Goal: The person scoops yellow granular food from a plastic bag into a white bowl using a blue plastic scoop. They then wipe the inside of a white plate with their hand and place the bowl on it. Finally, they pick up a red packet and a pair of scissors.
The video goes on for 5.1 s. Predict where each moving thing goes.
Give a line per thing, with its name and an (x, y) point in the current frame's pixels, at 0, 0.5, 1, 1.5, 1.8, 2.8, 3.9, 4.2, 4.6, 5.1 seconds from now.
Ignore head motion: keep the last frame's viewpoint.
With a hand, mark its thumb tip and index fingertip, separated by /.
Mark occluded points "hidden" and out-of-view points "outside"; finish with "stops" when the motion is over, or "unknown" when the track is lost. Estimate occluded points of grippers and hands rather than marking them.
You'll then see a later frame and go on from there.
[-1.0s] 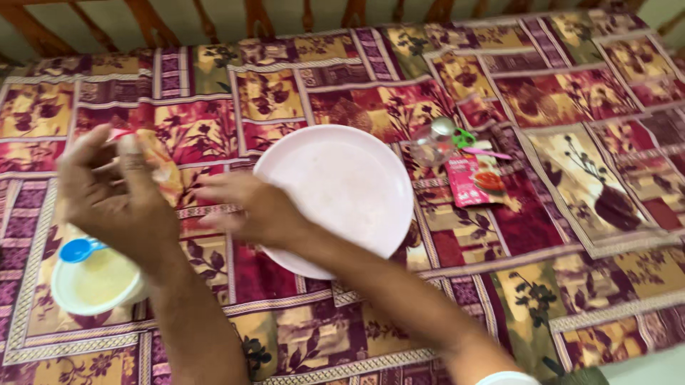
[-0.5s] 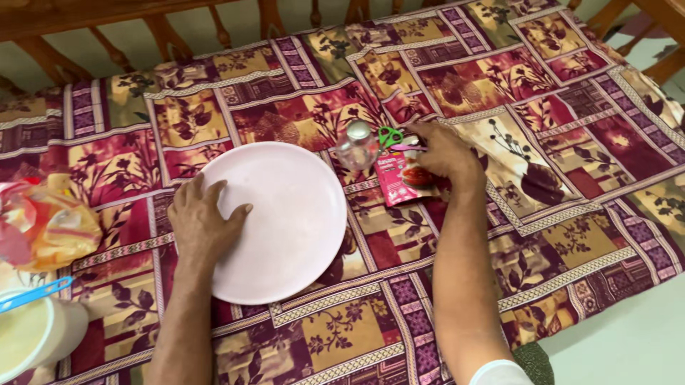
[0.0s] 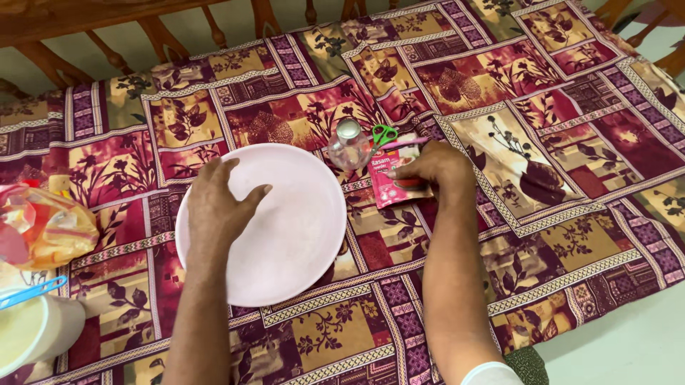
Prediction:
red spice packet: (400, 176) (380, 160) (210, 202) (208, 205) (204, 205) (185, 190) (223, 211) (220, 207) (216, 193) (210, 202)
green-handled scissors: (382, 136) (380, 138) (377, 141) (375, 143) (377, 144) (417, 98) (237, 195) (257, 174) (268, 152) (256, 174)
left hand: (269, 193)/(231, 164) (255, 195)/(232, 175) (184, 184)/(187, 179) (192, 194)/(191, 188) (181, 193)/(185, 192) (156, 185)/(155, 191) (198, 180)/(207, 194) (182, 179)/(192, 174) (173, 170)/(190, 172) (185, 177)/(192, 171)
right hand: (391, 174)/(408, 179) (390, 174)/(393, 162) (332, 137)/(324, 135) (385, 155)/(383, 142) (382, 159)/(381, 146) (413, 105)/(413, 103) (229, 209)/(237, 180) (245, 187)/(259, 161) (258, 164)/(272, 147) (252, 185)/(252, 166)

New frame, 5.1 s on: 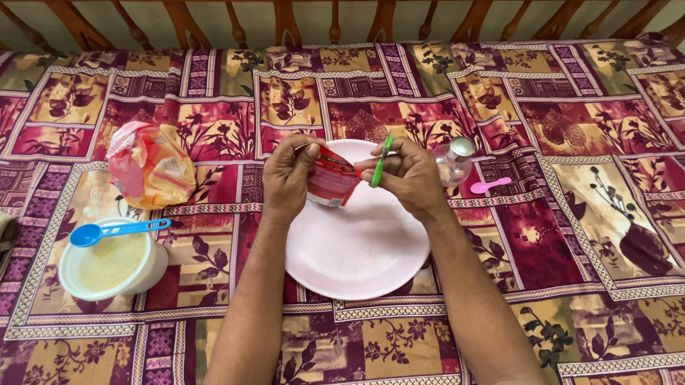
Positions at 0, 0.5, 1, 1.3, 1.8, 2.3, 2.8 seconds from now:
red spice packet: (331, 178) (334, 157) (339, 191) (350, 172) (324, 174) (327, 173) (332, 176)
green-handled scissors: (380, 161) (361, 163) (393, 147) (367, 155) (347, 169) (366, 204) (359, 200)
left hand: (313, 149)/(320, 144) (321, 146)/(326, 159) (322, 166)/(333, 164) (335, 153)/(328, 141) (321, 148)/(325, 167) (326, 147)/(325, 170) (336, 153)/(330, 176)
right hand: (369, 171)/(374, 153) (355, 167)/(371, 157) (378, 165)/(384, 140) (371, 164)/(375, 149) (352, 186)/(361, 163) (368, 234)/(403, 221) (362, 229)/(394, 220)

